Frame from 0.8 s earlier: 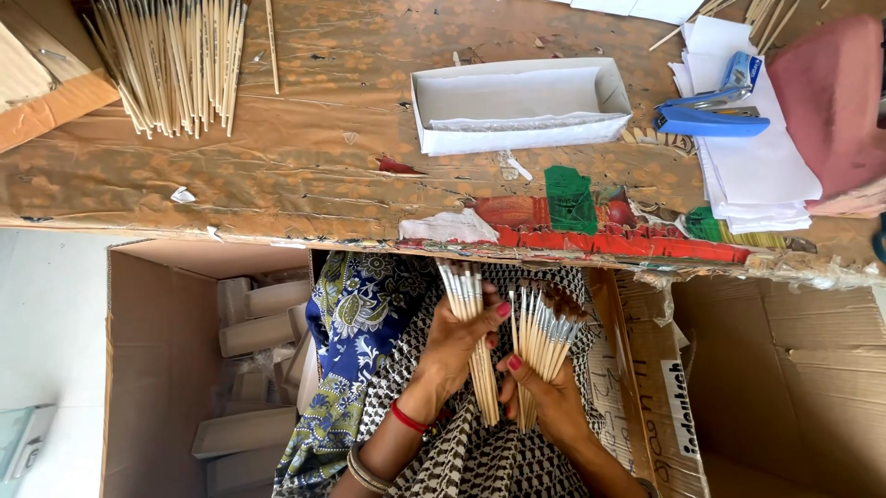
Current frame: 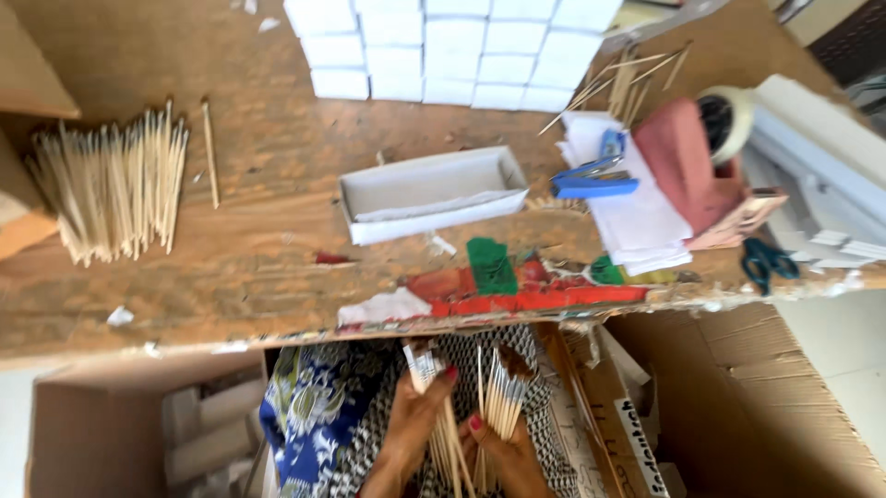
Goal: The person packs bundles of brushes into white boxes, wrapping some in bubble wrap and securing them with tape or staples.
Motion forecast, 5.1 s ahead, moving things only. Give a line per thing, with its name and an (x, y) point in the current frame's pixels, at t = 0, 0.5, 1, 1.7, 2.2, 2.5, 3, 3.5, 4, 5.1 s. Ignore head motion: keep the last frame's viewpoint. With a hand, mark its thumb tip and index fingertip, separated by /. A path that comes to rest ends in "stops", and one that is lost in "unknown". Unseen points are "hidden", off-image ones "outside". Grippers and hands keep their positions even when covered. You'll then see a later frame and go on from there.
thick bundle of wooden paintbrushes: (438, 412) (375, 397) (418, 391) (446, 402) (457, 418) (445, 388) (436, 408) (427, 409) (426, 403) (448, 401)
small bunch of wooden paintbrushes: (500, 408) (492, 390) (502, 390) (497, 397) (508, 413) (506, 388) (503, 396) (496, 408) stops
left hand: (450, 378)/(446, 374) (429, 419)/(423, 407) (441, 356)/(424, 352) (464, 381)/(460, 376) (480, 404)/(475, 401) (474, 395)/(470, 386) (455, 384)/(449, 383) (451, 383)/(437, 375) (454, 378)/(447, 364) (483, 386)/(478, 387)
right hand: (475, 417)/(470, 415) (486, 395)/(476, 393) (485, 411)/(471, 420) (481, 415)/(470, 418) (490, 425)/(491, 432) (485, 415)/(482, 411) (483, 407)/(474, 408) (481, 421)/(472, 431) (483, 420)/(474, 456) (496, 422)/(490, 468)

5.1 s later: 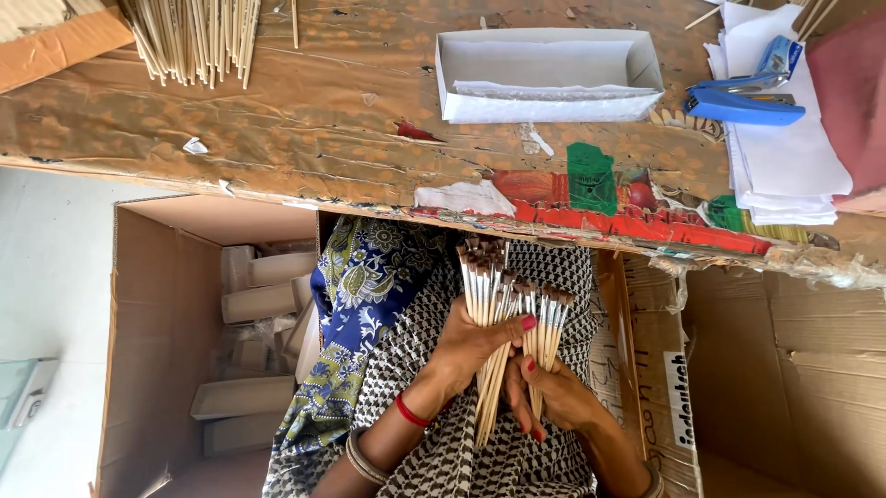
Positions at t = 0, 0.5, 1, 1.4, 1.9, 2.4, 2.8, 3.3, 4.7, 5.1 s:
thick bundle of wooden paintbrushes: (489, 329) (486, 327) (456, 345) (378, 327) (318, 84) outside (536, 54) (527, 94) stops
small bunch of wooden paintbrushes: (543, 343) (545, 347) (559, 274) (306, 17) outside outside outside (310, 31) hidden hidden
left hand: (528, 322)/(522, 322) (518, 315)/(515, 291) (487, 348)/(477, 318) (400, 312)/(386, 302) (331, 117)/(337, 100) (512, 85)/(511, 78) (468, 74)/(475, 65) (362, 11)/(327, 22) outside outside
right hand: (533, 359)/(517, 398) (531, 357)/(515, 395) (507, 303)/(500, 301) (302, 5)/outside (524, 70)/outside outside (522, 96)/(534, 57) (513, 145)/(501, 131) (567, 216)/(563, 208) (559, 219)/(558, 215)

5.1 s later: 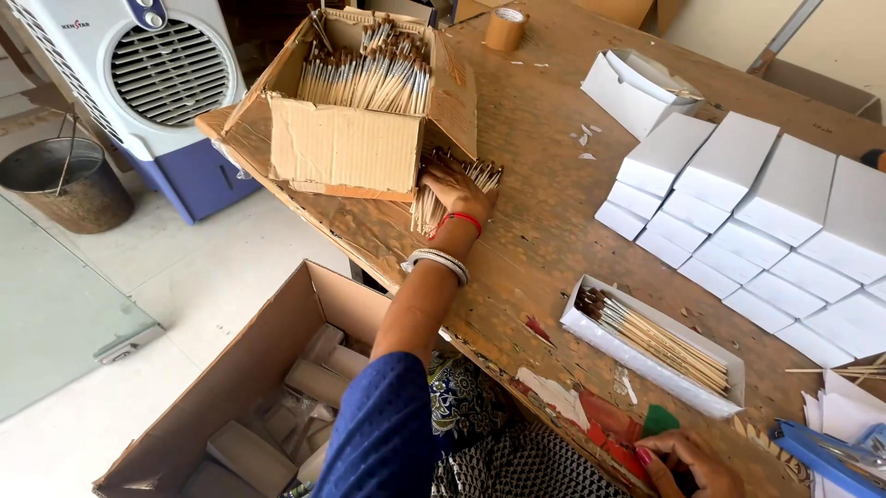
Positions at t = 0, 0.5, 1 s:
loose pile of wooden paintbrushes: (451, 194) (448, 205) (468, 210)
left hand: (495, 193)/(442, 152) (481, 194)/(467, 173) (499, 196)/(493, 174)

